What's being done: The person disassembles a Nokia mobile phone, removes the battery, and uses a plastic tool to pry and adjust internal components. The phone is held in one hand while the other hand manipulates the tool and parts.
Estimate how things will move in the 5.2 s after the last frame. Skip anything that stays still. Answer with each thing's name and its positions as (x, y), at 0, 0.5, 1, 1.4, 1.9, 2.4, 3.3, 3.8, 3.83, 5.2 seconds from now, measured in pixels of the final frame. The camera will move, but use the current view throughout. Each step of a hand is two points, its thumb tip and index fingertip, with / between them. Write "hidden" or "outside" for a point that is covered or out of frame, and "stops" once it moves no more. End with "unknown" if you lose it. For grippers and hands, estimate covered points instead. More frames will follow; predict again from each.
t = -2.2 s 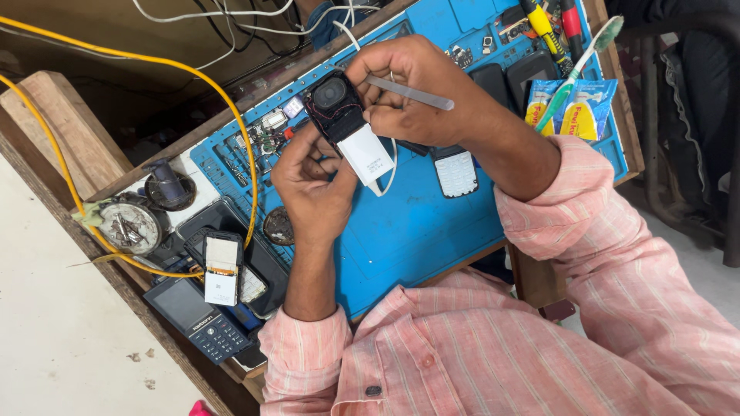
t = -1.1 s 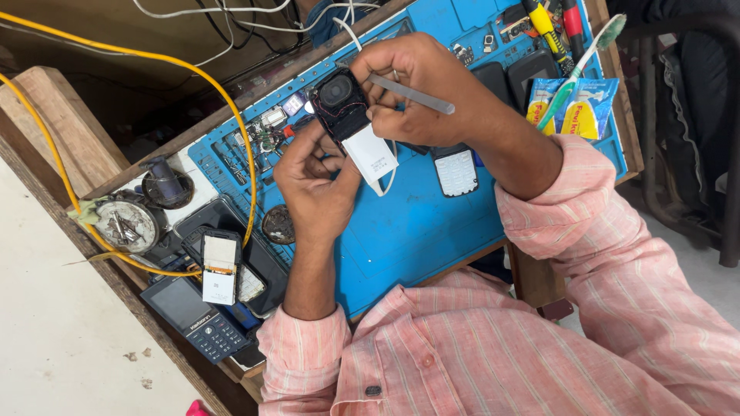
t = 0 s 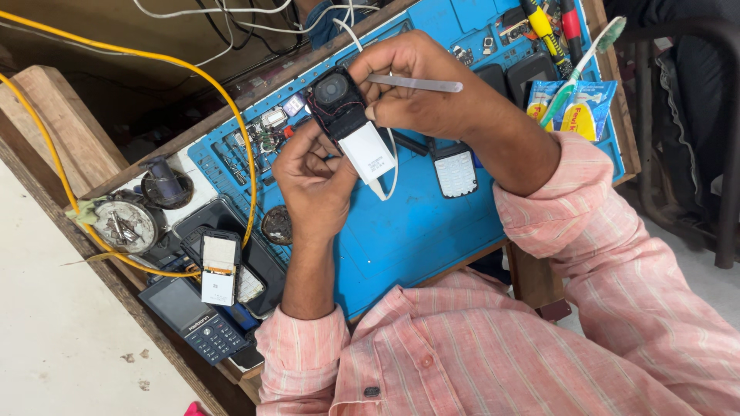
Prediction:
opened black keypad phone with white-backed screen: (349, 125) (342, 125) (341, 132) (347, 133) (360, 133) (350, 132) (333, 124) stops
flat metal tweezers: (414, 83) (415, 84) (418, 91) (417, 98) (420, 99) (431, 83) (426, 34) (417, 44) (417, 43) (427, 51)
left hand: (361, 148)/(337, 112) (356, 148)/(335, 112) (354, 150)/(333, 113) (355, 151)/(336, 115) (365, 150)/(342, 116) (358, 150)/(339, 114) (349, 140)/(325, 105) (346, 139)/(318, 107) stops
right hand: (367, 121)/(345, 99) (371, 108)/(345, 93) (377, 119)/(347, 99) (377, 123)/(348, 104) (380, 121)/(355, 106) (378, 92)/(354, 81) (382, 72)/(378, 62) (374, 80)/(372, 69) (374, 78)/(372, 68) (378, 84)/(380, 71)

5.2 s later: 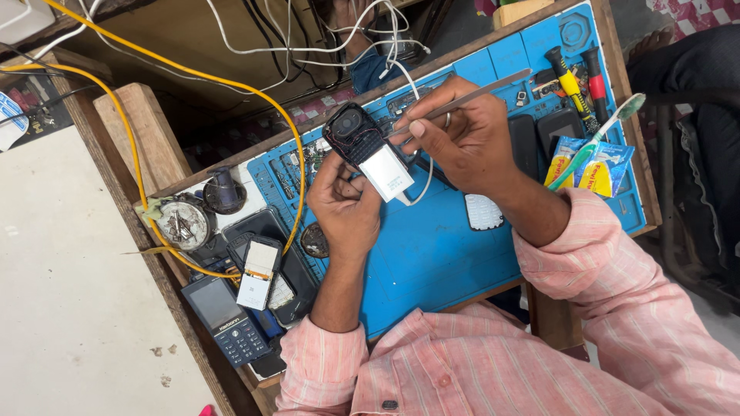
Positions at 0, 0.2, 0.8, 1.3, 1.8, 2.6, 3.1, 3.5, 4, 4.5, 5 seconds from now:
flat metal tweezers: (459, 102) (457, 101) (457, 109) (464, 99) (450, 89) (445, 106) (428, 125) (424, 109) (436, 124) (426, 111) (429, 108)
left hand: (378, 169)/(357, 137) (377, 168)/(356, 137) (376, 167)/(356, 136) (380, 169)/(361, 137) (387, 171)/(367, 138) stops
right hand: (415, 124)/(418, 114) (415, 123)/(416, 112) (412, 128)/(414, 115) (418, 119)/(420, 106) (411, 119)/(411, 108) (418, 122)/(413, 123) (392, 141)/(404, 129) (392, 152)/(408, 128) (394, 142)/(399, 130) stops

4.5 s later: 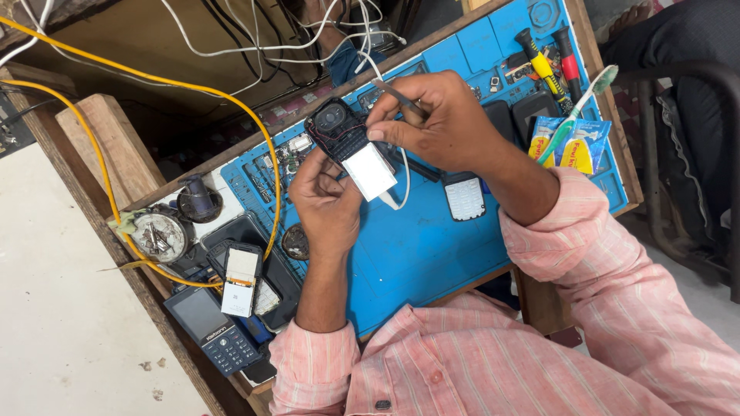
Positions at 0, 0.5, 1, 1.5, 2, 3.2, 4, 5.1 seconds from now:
flat metal tweezers: (401, 99) (404, 97) (401, 136) (405, 94) (402, 95) (403, 97) (376, 142) (380, 114)
right hand: (372, 134)/(376, 124) (372, 137)/(372, 124) (381, 129)/(366, 129) (375, 135)/(371, 118) (379, 138)/(381, 126) (385, 143)/(375, 118) (376, 146)/(369, 131) (368, 131)/(374, 115)

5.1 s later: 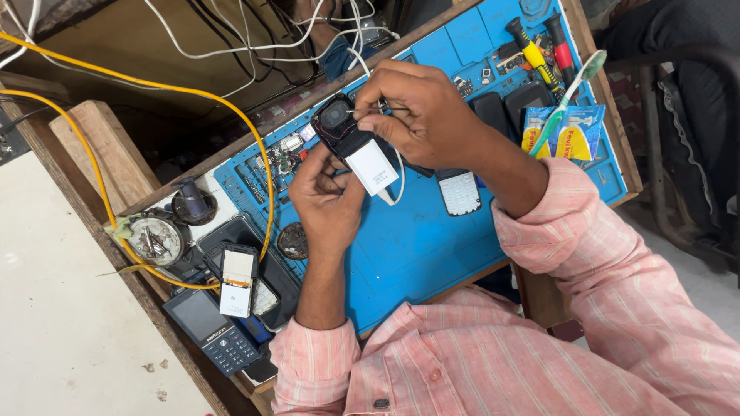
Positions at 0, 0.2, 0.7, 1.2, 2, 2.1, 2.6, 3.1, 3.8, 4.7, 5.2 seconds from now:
opened black keypad phone with white-backed screen: (355, 144) (353, 145) (353, 145) (359, 146) (361, 150) (361, 150) (363, 148) (253, 152) (211, 163) (354, 150) (352, 146)
flat metal tweezers: (372, 110) (374, 110) (388, 93) (384, 86) (390, 94) (389, 95) (383, 94) (449, 34) (392, 251) (406, 233) (406, 233)
left hand: (366, 165)/(346, 131) (365, 163)/(346, 133) (363, 163)/(343, 131) (369, 164)/(348, 132) (371, 168)/(352, 137) (371, 169)/(353, 138) (372, 168)/(351, 136) (282, 164)/(253, 143) (240, 180)/(218, 160) (370, 169)/(349, 138) (369, 161)/(350, 131)
right hand: (360, 128)/(366, 111) (363, 121)/(362, 111) (378, 128)/(358, 97) (379, 130)/(363, 113) (374, 129)/(370, 117) (375, 129)/(371, 117) (372, 127)/(370, 116) (431, 60)/(412, 54) (404, 251)/(404, 243) (382, 165)/(377, 149) (380, 146)/(357, 88)

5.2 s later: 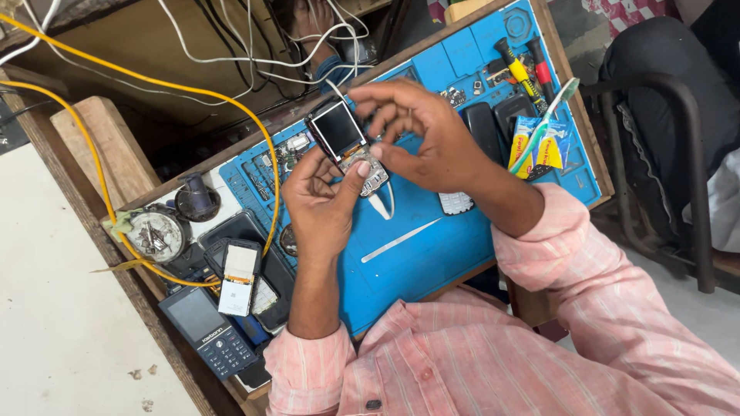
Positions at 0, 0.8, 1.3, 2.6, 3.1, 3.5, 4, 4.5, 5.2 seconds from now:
opened black keypad phone with white-backed screen: (349, 150) (350, 150) (353, 153) (372, 156) (367, 161) (365, 165) (368, 172) (368, 166) (366, 167)
left hand: (364, 165)/(347, 138) (364, 168)/(352, 142) (367, 171)/(359, 152) (385, 173)/(370, 147) (382, 174)/(371, 149) (381, 173)/(376, 168) stops
right hand: (376, 150)/(356, 96) (372, 158)/(362, 130) (375, 163)/(367, 130) (391, 162)/(377, 119) (374, 153)/(353, 125) (375, 152)/(355, 130) (377, 158)/(356, 142) (380, 171)/(366, 159) (408, 157)/(372, 162)

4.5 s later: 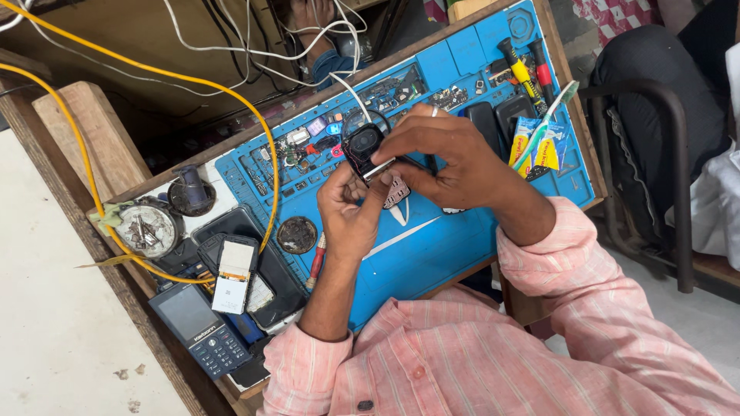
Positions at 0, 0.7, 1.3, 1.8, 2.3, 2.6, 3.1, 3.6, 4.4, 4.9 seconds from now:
left hand: (389, 175)/(384, 163) (387, 175)/(383, 166) (385, 182)/(384, 171) (393, 180)/(386, 182) (387, 189)/(385, 183) (389, 187)/(386, 180) (382, 180)/(375, 192) (386, 187)/(379, 184) (379, 186)/(379, 178) (385, 184)/(379, 180)
right hand: (391, 171)/(380, 159) (419, 158)/(385, 162) (384, 154)/(375, 114) (385, 164)/(375, 131) (376, 174)/(362, 137) (369, 166)/(366, 144) (378, 179)/(352, 142) (368, 172)/(358, 161) (369, 168)/(355, 156) (365, 167)/(363, 151)

